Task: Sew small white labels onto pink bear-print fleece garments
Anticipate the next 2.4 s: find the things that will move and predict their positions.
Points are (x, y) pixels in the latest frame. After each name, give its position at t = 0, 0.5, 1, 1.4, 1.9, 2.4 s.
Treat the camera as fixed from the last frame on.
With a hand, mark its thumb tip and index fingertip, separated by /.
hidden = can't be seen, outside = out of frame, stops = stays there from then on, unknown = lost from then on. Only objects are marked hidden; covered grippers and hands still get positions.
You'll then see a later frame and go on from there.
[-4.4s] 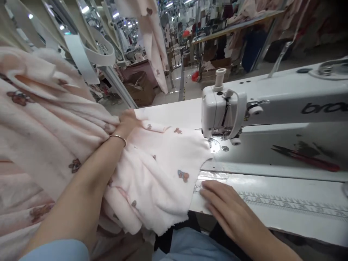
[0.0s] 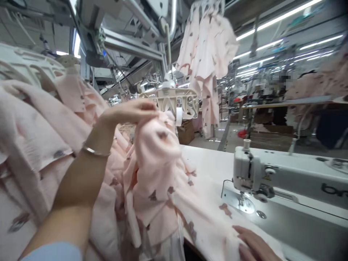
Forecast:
pink bear-print fleece garment: (169, 185) (171, 166) (187, 191) (195, 187) (191, 183) (169, 165)
left hand: (161, 114)/(157, 116) (230, 200)/(228, 190) (215, 169)/(217, 171) (236, 196)/(236, 197) (212, 166)/(223, 160) (163, 149)/(162, 150)

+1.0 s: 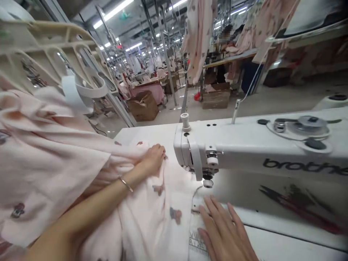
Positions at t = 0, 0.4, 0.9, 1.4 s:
pink bear-print fleece garment: (136, 199) (142, 194) (133, 195) (78, 198)
left hand: (166, 156)/(169, 156) (187, 179)/(188, 178) (157, 159)/(169, 146) (63, 172)/(66, 172)
right hand: (202, 231)/(199, 211) outside/(181, 251) unknown

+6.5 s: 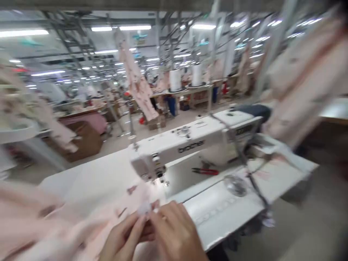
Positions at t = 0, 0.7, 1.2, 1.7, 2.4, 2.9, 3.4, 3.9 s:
pink bear-print fleece garment: (92, 228) (92, 228) (92, 228) (99, 253) (99, 219) (106, 213) stops
small white label: (145, 209) (145, 225) (143, 222) (148, 208) (152, 195) (157, 197) stops
left hand: (149, 217)/(153, 225) (145, 222)/(141, 231) (140, 224)/(139, 231) (124, 193)/(127, 194) (148, 193)/(148, 198) (155, 197)/(152, 202) (154, 198)/(151, 204) (150, 217)/(155, 201)
right hand: (160, 219)/(149, 223) (149, 216)/(152, 223) (158, 226)/(156, 221) (168, 254)/(163, 256) (164, 220)/(166, 227) (164, 218)/(160, 200) stops

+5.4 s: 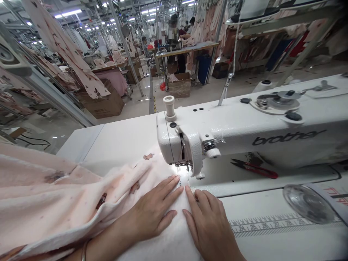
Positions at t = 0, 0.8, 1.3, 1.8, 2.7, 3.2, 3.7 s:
pink bear-print fleece garment: (122, 196) (121, 196) (121, 194) (118, 193) (119, 192) stops
small white label: (183, 181) (184, 180) (184, 181) (180, 178) (179, 175) (175, 172) (176, 171)
left hand: (173, 212)/(184, 189) (172, 211)/(183, 188) (173, 213)/(183, 189) (168, 211)/(178, 187) (168, 205)/(178, 183) (167, 199)/(176, 179) (167, 198)/(176, 179)
right hand: (187, 208)/(187, 187) (188, 209)/(187, 187) (206, 184)/(196, 172) (199, 169)/(189, 170) (196, 193)/(182, 180) (196, 189)/(181, 176) (196, 189)/(180, 177)

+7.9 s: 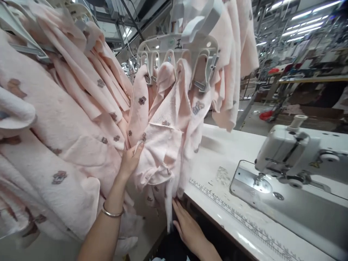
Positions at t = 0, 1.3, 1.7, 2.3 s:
pink bear-print fleece garment: hidden (170, 148) (189, 166) (200, 173)

